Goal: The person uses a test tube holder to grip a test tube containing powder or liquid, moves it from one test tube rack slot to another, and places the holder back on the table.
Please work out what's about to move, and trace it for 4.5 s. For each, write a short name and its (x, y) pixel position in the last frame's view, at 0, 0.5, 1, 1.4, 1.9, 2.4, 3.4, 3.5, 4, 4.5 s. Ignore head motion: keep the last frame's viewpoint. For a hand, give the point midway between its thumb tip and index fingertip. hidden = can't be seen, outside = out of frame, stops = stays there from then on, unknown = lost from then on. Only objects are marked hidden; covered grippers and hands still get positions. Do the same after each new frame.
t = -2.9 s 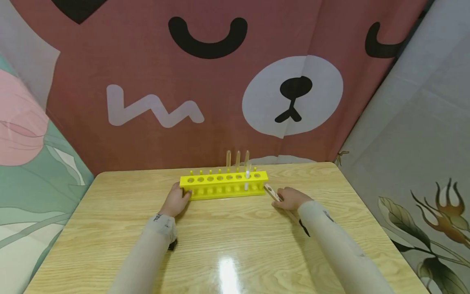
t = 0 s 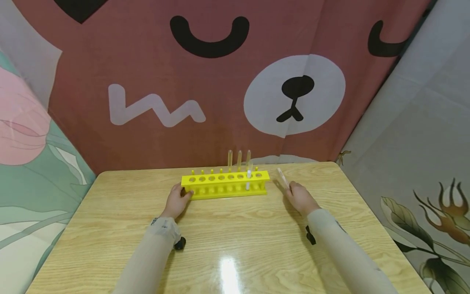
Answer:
wooden test tube holder: (283, 179) (282, 173) (280, 172) (280, 169) (274, 165) (269, 164) (260, 163) (260, 163) (259, 166) (258, 168)
right hand: (290, 191) (288, 186) (287, 182) (287, 181) (282, 178) (279, 178) (271, 177) (271, 178) stops

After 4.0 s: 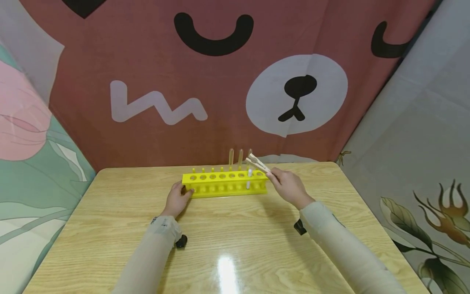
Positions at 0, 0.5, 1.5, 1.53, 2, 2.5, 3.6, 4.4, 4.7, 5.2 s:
wooden test tube holder: (260, 165) (260, 167) (259, 171) (259, 171) (259, 170) (259, 170) (261, 167) (265, 161) (266, 159) (268, 157)
test tube with white powder: (250, 173) (250, 173) (250, 173) (250, 173) (250, 173) (250, 173) (251, 171) (254, 166) (256, 164) (257, 162)
right hand: (271, 179) (271, 181) (270, 183) (270, 183) (269, 184) (269, 183) (269, 180) (273, 175) (274, 173) (276, 170)

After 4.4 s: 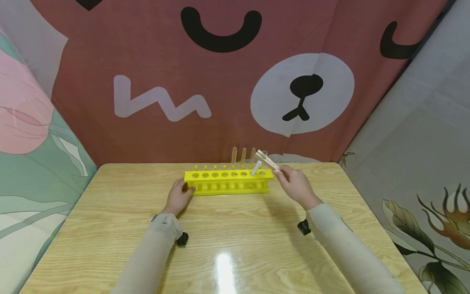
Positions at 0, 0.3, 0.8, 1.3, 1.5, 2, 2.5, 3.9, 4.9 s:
wooden test tube holder: (269, 161) (269, 159) (272, 157) (275, 154) (276, 153) (281, 153) (281, 156) (275, 163) (271, 167)
test tube with white powder: (258, 165) (259, 163) (261, 162) (262, 159) (264, 158) (269, 157) (270, 161) (265, 168) (262, 172)
right hand: (276, 174) (278, 173) (280, 170) (283, 168) (285, 168) (289, 168) (290, 171) (285, 177) (281, 180)

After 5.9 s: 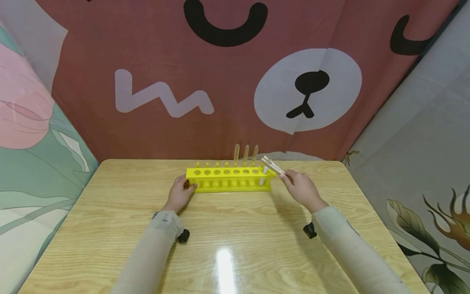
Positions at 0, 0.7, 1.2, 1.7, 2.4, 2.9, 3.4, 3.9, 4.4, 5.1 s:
wooden test tube holder: (274, 166) (274, 164) (275, 162) (275, 160) (278, 157) (282, 160) (286, 161) (289, 166) (290, 170) (286, 177)
right hand: (284, 180) (285, 180) (285, 178) (285, 175) (287, 173) (290, 174) (294, 175) (296, 179) (296, 179) (293, 184)

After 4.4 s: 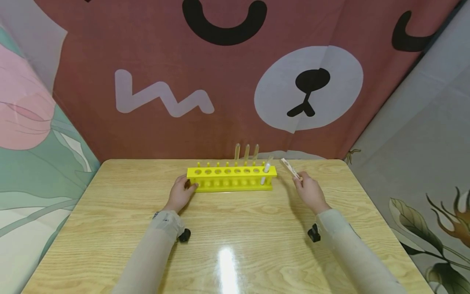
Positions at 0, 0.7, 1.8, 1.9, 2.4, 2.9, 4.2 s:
wooden test tube holder: (291, 169) (287, 176) (285, 186) stops
right hand: (297, 178) (294, 183) (292, 192) stops

